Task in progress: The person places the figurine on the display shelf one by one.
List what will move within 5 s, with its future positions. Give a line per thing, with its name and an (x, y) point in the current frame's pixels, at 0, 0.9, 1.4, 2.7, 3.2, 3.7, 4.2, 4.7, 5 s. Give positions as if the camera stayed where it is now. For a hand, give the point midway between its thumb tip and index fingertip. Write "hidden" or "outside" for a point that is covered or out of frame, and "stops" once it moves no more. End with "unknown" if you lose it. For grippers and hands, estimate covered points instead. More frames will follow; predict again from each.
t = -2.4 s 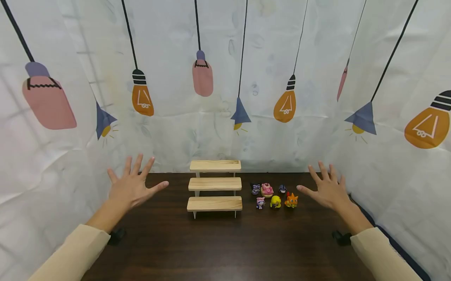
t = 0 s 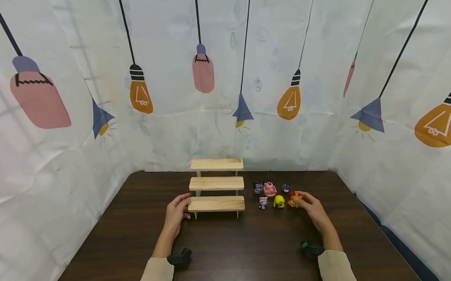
orange spiky-haired figurine: (295, 200) (295, 200) (296, 199) (296, 192) (289, 189) (279, 189) (268, 191) (254, 194) (246, 197)
right hand: (290, 196) (291, 198) (292, 196) (293, 188) (286, 186) (274, 186) (264, 188) (249, 192) (240, 195)

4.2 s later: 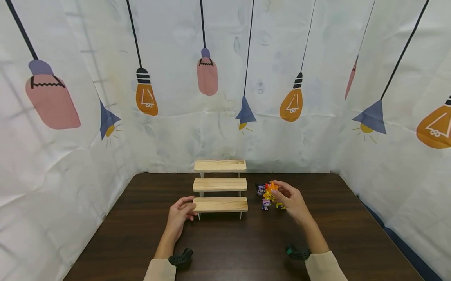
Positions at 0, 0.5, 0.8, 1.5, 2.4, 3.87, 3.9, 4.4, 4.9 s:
orange spiky-haired figurine: (271, 191) (257, 194) (250, 197) (233, 190) (216, 179) (206, 179) stops
right hand: (266, 188) (252, 192) (243, 195) (225, 187) (206, 177) (196, 176) stops

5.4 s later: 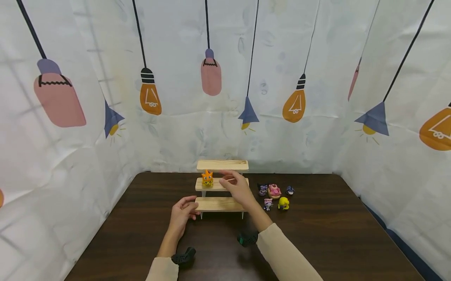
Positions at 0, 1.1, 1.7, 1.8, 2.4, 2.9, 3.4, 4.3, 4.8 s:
yellow round-headed figurine: (283, 203) (283, 203) (283, 203) (283, 203) (284, 203) (283, 202) (284, 203) (287, 199) (286, 193)
right hand: (213, 177) (282, 186) (282, 195) (281, 197) (279, 201) (278, 202) (279, 203) (281, 197) (280, 193)

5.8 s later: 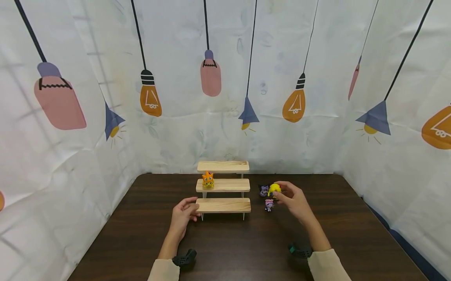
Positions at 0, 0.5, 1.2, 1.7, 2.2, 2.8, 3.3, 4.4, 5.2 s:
yellow round-headed figurine: (275, 190) (266, 190) (248, 186) (236, 181) (230, 177) (226, 177) stops
right hand: (268, 190) (259, 190) (239, 186) (228, 179) (222, 176) (218, 176) (216, 178) (216, 179) (221, 179)

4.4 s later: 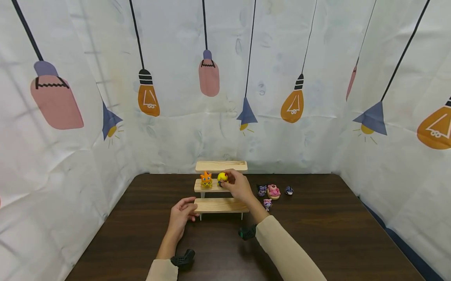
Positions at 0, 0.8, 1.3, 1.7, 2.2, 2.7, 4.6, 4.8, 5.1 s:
right hand: (214, 179) (220, 179) (244, 187) (266, 192) (266, 200) (263, 204) (262, 203) (261, 202) (259, 200)

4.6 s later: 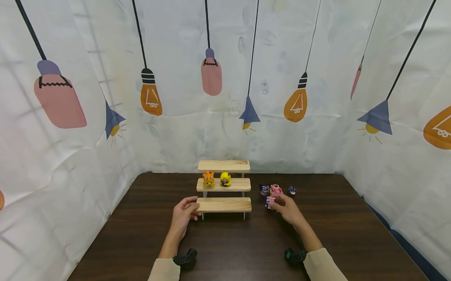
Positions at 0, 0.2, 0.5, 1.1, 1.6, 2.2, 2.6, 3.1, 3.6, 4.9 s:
small pink and purple figurine: (270, 202) (269, 202) (268, 200) (263, 196) (255, 189) (246, 179) (242, 178) stops
right hand: (264, 202) (263, 202) (262, 200) (256, 195) (248, 188) (237, 178) (233, 177) stops

